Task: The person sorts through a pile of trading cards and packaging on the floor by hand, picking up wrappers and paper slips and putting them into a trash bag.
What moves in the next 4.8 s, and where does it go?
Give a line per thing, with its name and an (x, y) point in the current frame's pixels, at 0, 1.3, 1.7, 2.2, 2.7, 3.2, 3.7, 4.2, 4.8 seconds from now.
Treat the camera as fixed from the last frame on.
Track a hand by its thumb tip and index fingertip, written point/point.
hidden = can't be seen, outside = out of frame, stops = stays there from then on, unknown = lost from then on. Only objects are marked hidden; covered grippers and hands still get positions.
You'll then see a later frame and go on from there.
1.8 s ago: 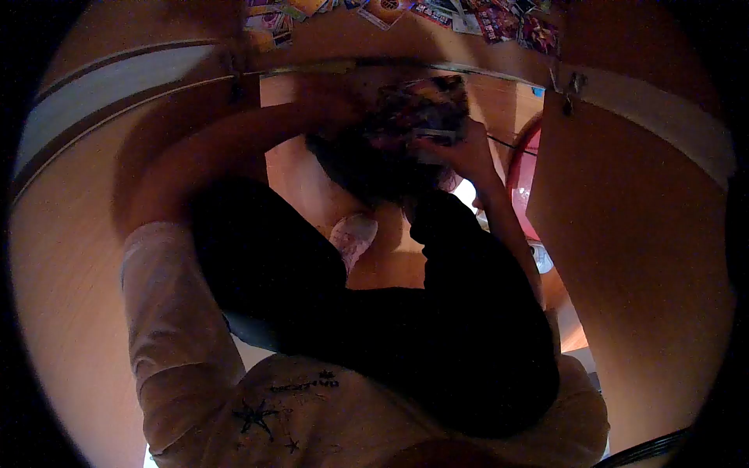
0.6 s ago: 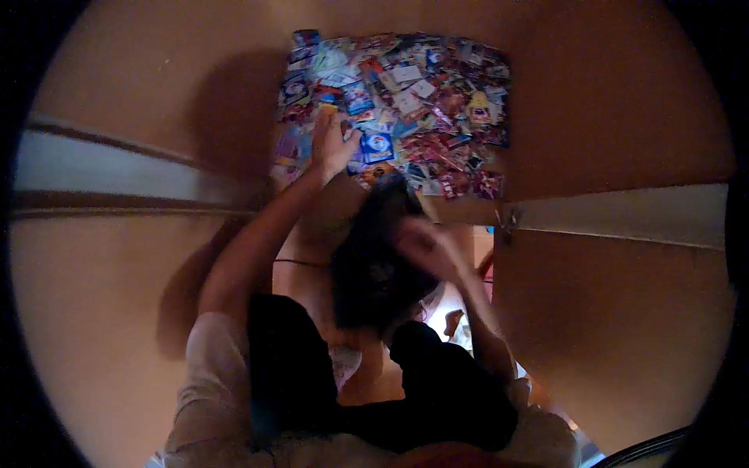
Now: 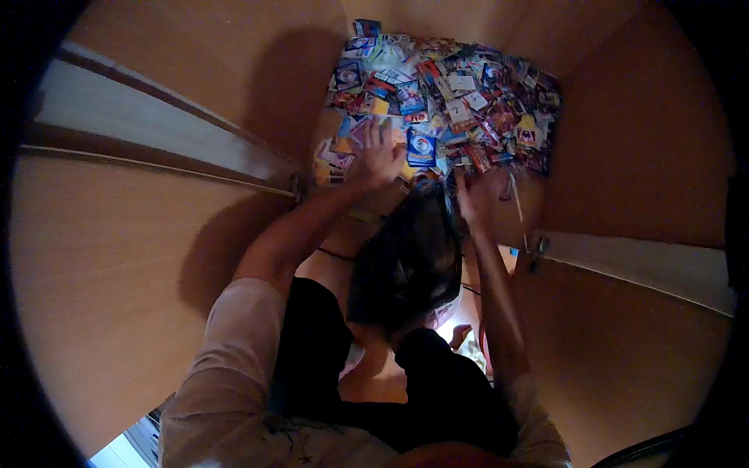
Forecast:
large bunch of cards and foil wrappers: hidden (483, 155) (493, 152) (503, 152) (503, 137) (502, 128) (493, 136) (496, 106) (491, 120)
pink foil booster wrapper: hidden hidden hidden hidden (486, 167) (486, 167) (486, 167) (486, 153) (468, 170)
left hand: (403, 147)/(387, 121) (459, 152)/(423, 119) (464, 150)/(429, 125) (485, 151)/(461, 123) (477, 135)/(461, 112) (469, 123)/(459, 111) (464, 129)/(452, 121) (471, 100)/(460, 93) (452, 108)/(445, 98)
right hand: (462, 170)/(496, 163) (530, 145)/(523, 143) (535, 132)/(524, 130) (536, 127)/(527, 125) (540, 105)/(528, 103) (542, 102)/(534, 100) (534, 118)/(527, 113) (533, 83)/(526, 80) (524, 116)/(519, 111)

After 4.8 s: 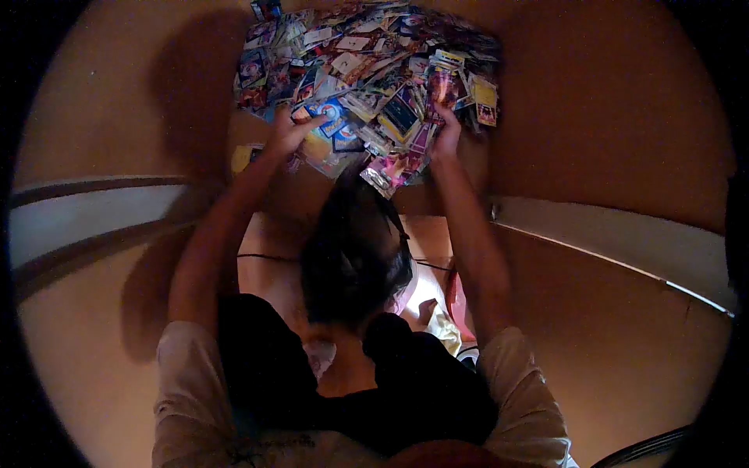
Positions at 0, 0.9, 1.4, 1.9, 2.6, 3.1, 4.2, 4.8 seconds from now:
black plastic trash bag: (356, 252) (356, 252) (356, 252) (356, 252) (356, 252) (356, 252) (356, 252) (354, 268)
large bunch of cards and foil wrappers: (386, 121) (406, 205) (362, 192) (415, 239) (412, 237) (431, 240) (385, 238) (418, 248)
pink foil booster wrapper: (385, 174) (379, 237) (356, 237) (363, 211) (372, 176) (376, 165) (406, 208) (426, 227)
left hand: (326, 119)/(317, 106) (372, 188)/(364, 176) (315, 162)/(334, 164) (348, 246)/(334, 239) (356, 182)/(357, 178) (364, 189)/(366, 171) (354, 222)/(336, 219) (348, 268)/(338, 263)
right hand: (437, 105)/(431, 97) (425, 203)/(418, 195) (373, 198)/(371, 189) (422, 249)/(422, 238) (423, 246)/(421, 236) (440, 250)/(437, 241) (385, 246)/(393, 233) (414, 265)/(417, 251)

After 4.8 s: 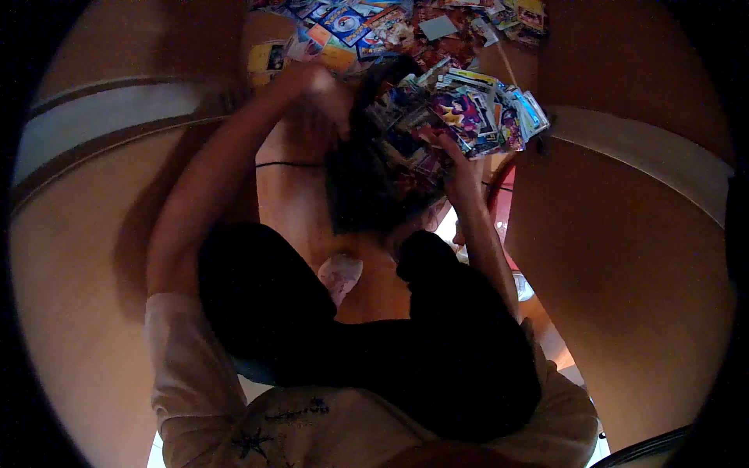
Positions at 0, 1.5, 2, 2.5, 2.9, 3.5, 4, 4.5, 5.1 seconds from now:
black plastic trash bag: (372, 170) (384, 146) (376, 145) stops
left hand: (341, 136)/(331, 135) (339, 65)/(338, 42) (252, 15)/(250, 8) (233, 39)/(234, 30) (267, 49)/(247, 34) (290, 41)/(260, 26) (326, 44)/outside (316, 36)/(311, 5) outside
right hand: (444, 140)/(450, 124) (460, 114)/(449, 109) (425, 34)/outside (347, 22)/outside (367, 61)/(385, 24) (370, 42)/(363, 16) (359, 34)/(351, 5) (403, 5)/outside outside

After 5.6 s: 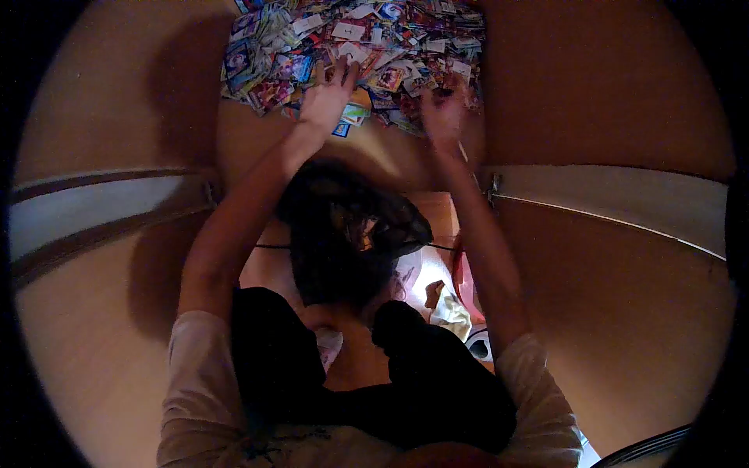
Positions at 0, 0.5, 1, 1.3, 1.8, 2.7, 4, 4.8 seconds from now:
stack of trading cards and wrappers: hidden hidden hidden hidden (360, 85) (344, 94) (374, 80) (358, 78)
left hand: (333, 91)/(353, 64) (333, 61)/(306, 41) (396, 72)/(380, 32) (338, 54)/(301, 36) (347, 73)/(330, 51) (334, 69)/(338, 73) (364, 61)/(366, 63) (349, 51)/(357, 58)
right hand: (421, 88)/(451, 74) (462, 67)/(477, 67) (430, 70)/(424, 80) (432, 45)/(432, 60) (383, 65)/(394, 80) (356, 75)/(369, 73) (394, 56)/(398, 68) (379, 57)/(380, 64)

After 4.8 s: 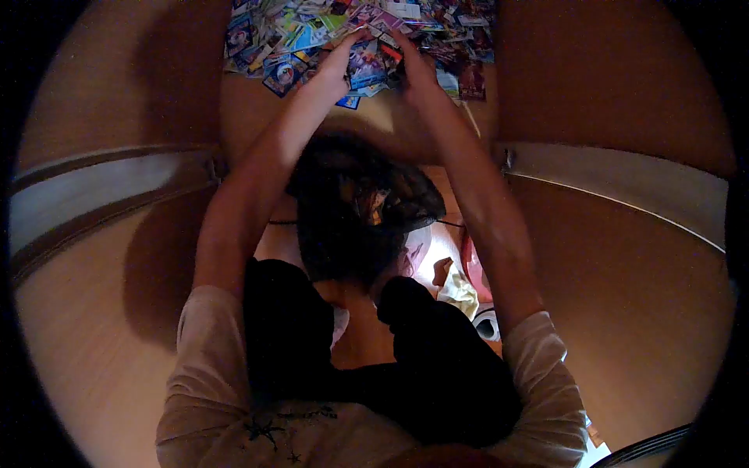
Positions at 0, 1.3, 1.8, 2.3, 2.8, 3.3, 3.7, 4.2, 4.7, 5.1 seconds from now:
black plastic trash bag: (360, 205) (360, 205) (360, 205) (360, 205) (360, 205) (360, 205) (360, 205) (360, 205) (360, 205) (344, 245)
stack of trading cards and wrappers: (373, 58) (398, 68) (341, 52) (352, 45) (390, 45) (425, 26) (404, 23) (397, 48) (396, 100) (350, 197)
left hand: (364, 30)/(372, 38) (368, 54)/(376, 56) (323, 31)/(313, 33) (341, 32)/(323, 23) (408, 53)/(388, 21) (419, 45)/(417, 6) (399, 56)/(386, 7) (384, 71)/(369, 26) (371, 100)/(388, 53) (343, 221)/(357, 190)
right hand: (397, 37)/(397, 44) (433, 77)/(429, 70) (377, 51)/(361, 48) (383, 48)/(391, 64) (417, 55)/(444, 37) (458, 25)/(432, 16) (450, 13)/(418, 0) (445, 32)/(410, 22) (479, 98)/(461, 80) (365, 233)/(378, 214)

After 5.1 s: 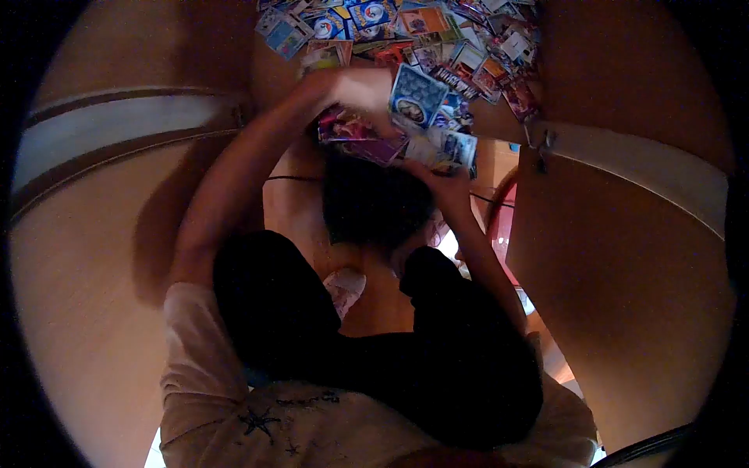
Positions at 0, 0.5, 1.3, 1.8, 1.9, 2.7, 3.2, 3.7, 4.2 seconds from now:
black plastic trash bag: (374, 199) (388, 204) (374, 198) (374, 194) (377, 191) (396, 197) (409, 190) (457, 227) (464, 199)
stack of trading cards and wrappers: (400, 121) (392, 166) (366, 176) (362, 190) (384, 180) hidden hidden hidden hidden
left hand: (390, 144)/(407, 115) (408, 155)/(436, 135) (393, 160)/(416, 147) (356, 199)/(375, 198) (351, 206)/(372, 203) (406, 194)/(426, 190) (382, 151)/(386, 138) (483, 154)/(486, 142) (508, 162)/(504, 153)
right hand: (410, 168)/(425, 152) (405, 212)/(422, 207) (384, 215)/(394, 213) (380, 226)/(386, 222) (378, 226)/(385, 222) (391, 257)/(391, 254) (480, 170)/(484, 165) (549, 246)/(547, 250) (510, 167)/(512, 158)

